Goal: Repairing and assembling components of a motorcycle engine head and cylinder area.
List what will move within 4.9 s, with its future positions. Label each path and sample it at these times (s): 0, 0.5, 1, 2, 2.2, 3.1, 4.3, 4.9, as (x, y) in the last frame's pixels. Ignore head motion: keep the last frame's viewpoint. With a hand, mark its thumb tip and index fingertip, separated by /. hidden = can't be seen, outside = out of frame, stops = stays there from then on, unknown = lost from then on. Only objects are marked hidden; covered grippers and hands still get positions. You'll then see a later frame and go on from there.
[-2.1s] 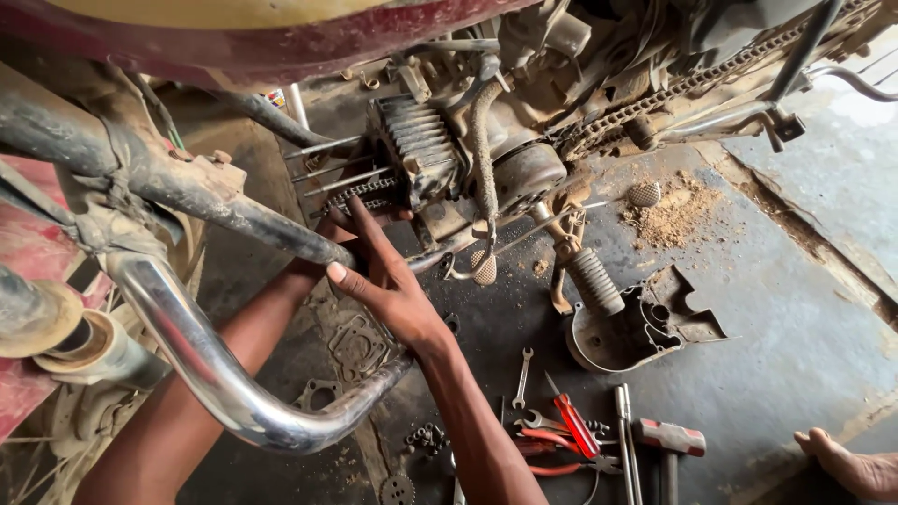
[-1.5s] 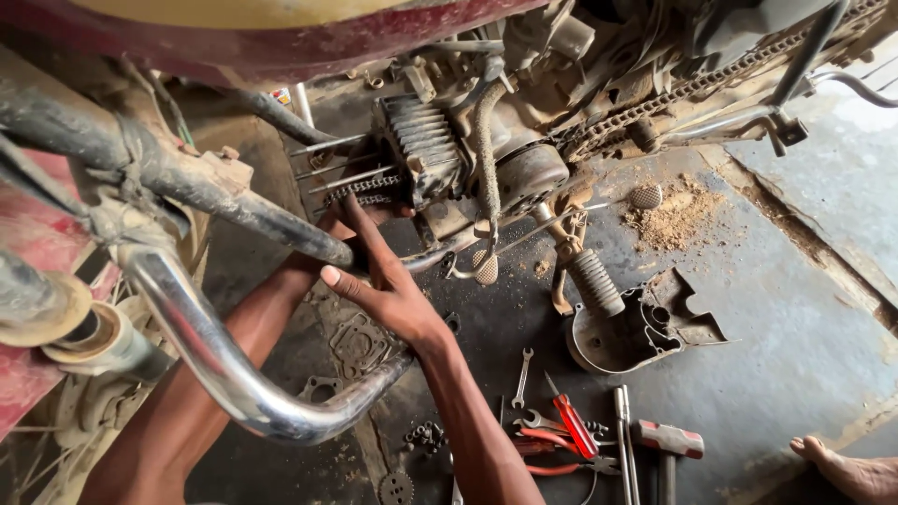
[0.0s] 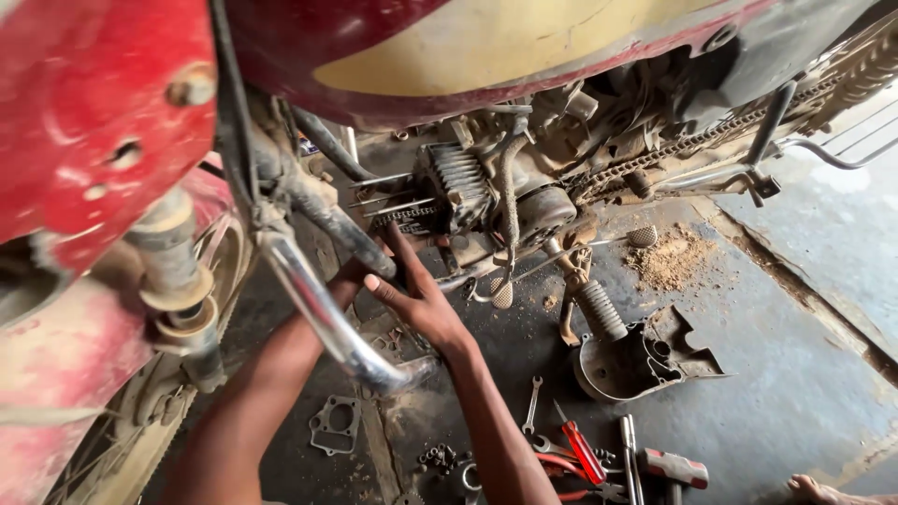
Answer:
metal timing chain: (406, 219) (442, 221) (449, 212) (456, 209) (451, 205) (458, 191) hidden hidden
short steel bolt: hidden (470, 444) (470, 444) (470, 444) (470, 444) (470, 444) (484, 418) (486, 389)
left hand: (405, 234)/(409, 210) (390, 223)/(379, 191) (421, 244)/(400, 196) (415, 204)/(438, 178) (461, 232)/(449, 184) (455, 242)/(468, 230) (384, 359)/(394, 320) (439, 275)/(431, 226)
right hand: (367, 283)/(393, 223) (386, 287)/(420, 234) (393, 288)/(441, 238) (549, 220)/(601, 199) (549, 220)/(597, 200) (600, 273)/(625, 253) (477, 422)/(480, 404) (506, 388)/(499, 391)

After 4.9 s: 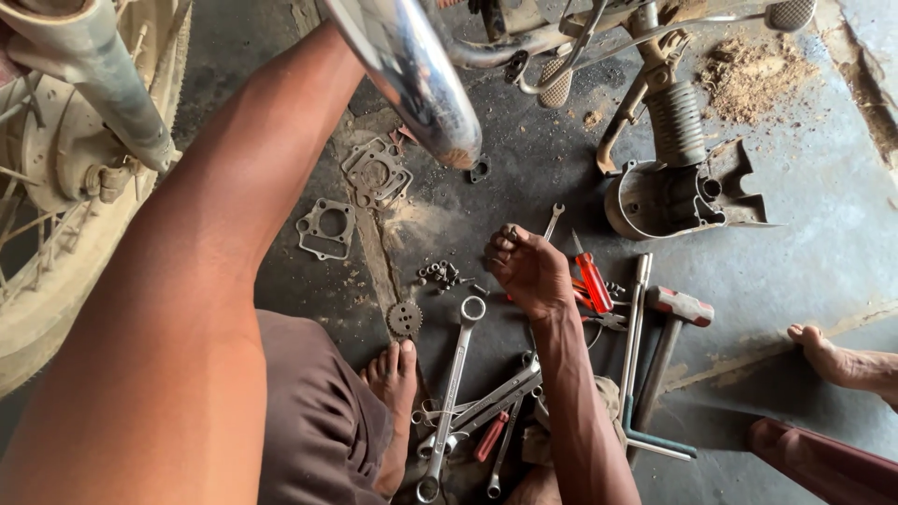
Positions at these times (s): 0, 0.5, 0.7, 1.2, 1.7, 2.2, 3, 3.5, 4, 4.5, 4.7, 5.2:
short steel bolt: (508, 233) (512, 200) (521, 151) (523, 4) outside outside outside hidden hidden hidden hidden hidden
left hand: (472, 77)/(460, 10) (511, 36)/outside (511, 40)/outside (500, 34)/outside (509, 26)/outside (509, 31)/outside (511, 29)/outside (511, 27)/outside (514, 30)/outside (511, 32)/outside (512, 31)/outside (512, 27)/outside
right hand: (525, 236)/(516, 238) (527, 200)/(519, 198) (535, 150)/(534, 151) (532, 25)/(532, 23) outside outside outside outside outside outside outside outside/(547, 3)

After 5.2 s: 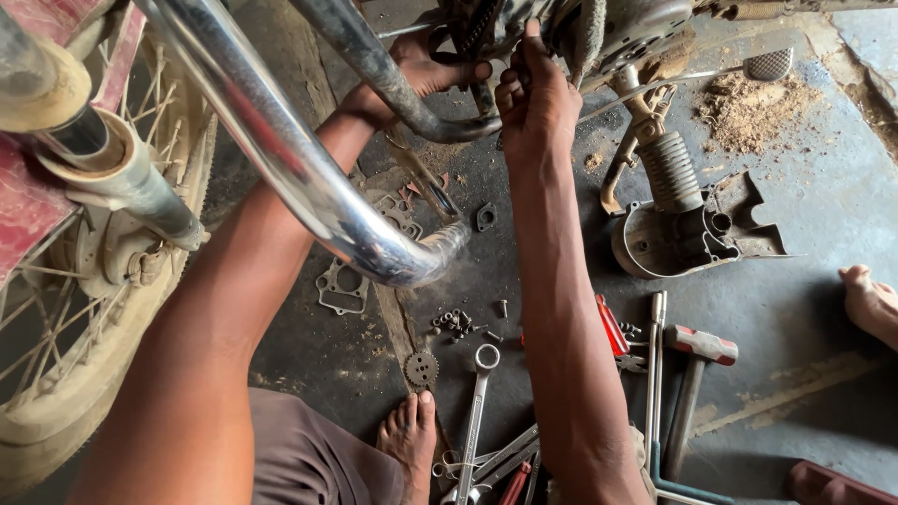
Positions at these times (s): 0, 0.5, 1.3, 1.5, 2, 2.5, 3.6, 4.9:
metal timing chain: (480, 25) (479, 30) (480, 32) (481, 32) (479, 32) (482, 34) (483, 30) (477, 48)
left hand: (488, 79)/(477, 26) (487, 86)/(468, 17) (487, 88)/(470, 35) (486, 89)/(462, 36) (486, 87)/(471, 27) (488, 85)/(480, 52) (475, 90)/(476, 41) (488, 99)/(478, 67)

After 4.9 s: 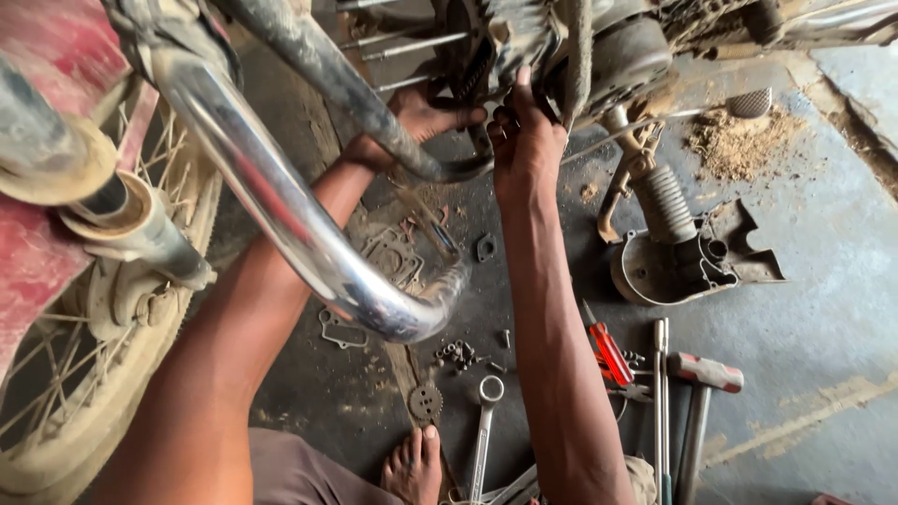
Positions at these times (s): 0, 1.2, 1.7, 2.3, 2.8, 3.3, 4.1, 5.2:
right hand: (522, 81)/(517, 87) (528, 85)/(514, 99) (527, 78)/(521, 88) (522, 96)/(517, 110) (516, 103)/(516, 106) (516, 110)/(513, 108) (515, 117)/(513, 111) (516, 110)/(514, 108)

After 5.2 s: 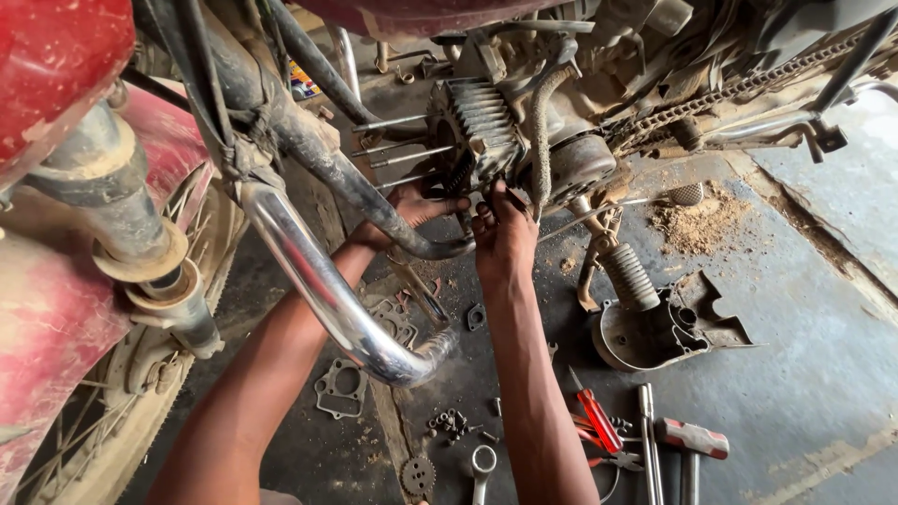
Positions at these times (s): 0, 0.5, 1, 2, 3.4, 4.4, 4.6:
left hand: (466, 208)/(466, 180) (466, 207)/(463, 182) (467, 209)/(462, 182) (465, 210)/(422, 222) (467, 210)/(472, 195) (468, 210)/(459, 213) (471, 211)/(436, 220)

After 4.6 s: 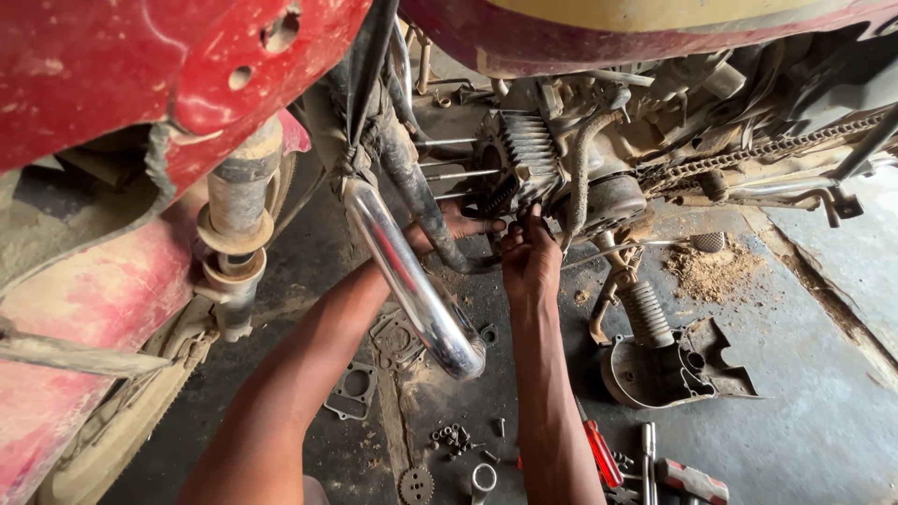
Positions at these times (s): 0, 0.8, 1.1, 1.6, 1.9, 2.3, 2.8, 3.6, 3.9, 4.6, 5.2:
metal timing chain: (500, 196) (501, 196) (502, 194) (503, 195) (502, 196) (499, 194) (498, 191) (497, 194) (496, 190) (490, 183) (482, 186)
small open-ended spanner: hidden hidden hidden hidden hidden hidden hidden hidden (550, 406) (550, 406) (558, 385)
left hand: (498, 233)/(462, 238) (496, 230)/(489, 226) (496, 230)/(465, 222) (495, 230)/(498, 224) (501, 233)/(481, 237) (501, 229)/(491, 233) (499, 228)/(501, 218) (494, 230)/(493, 224) (483, 230)/(462, 231) (486, 216)/(454, 200) (479, 217)/(457, 193)
right hand: (540, 210)/(530, 213) (538, 211)/(534, 210) (537, 209)/(537, 213) (531, 221)/(535, 205) (538, 205)/(539, 212) (539, 206)/(534, 207) (532, 210)/(523, 207) (533, 211)/(531, 215) (535, 256)/(528, 263) (561, 394)/(564, 384) (544, 383)/(558, 387)

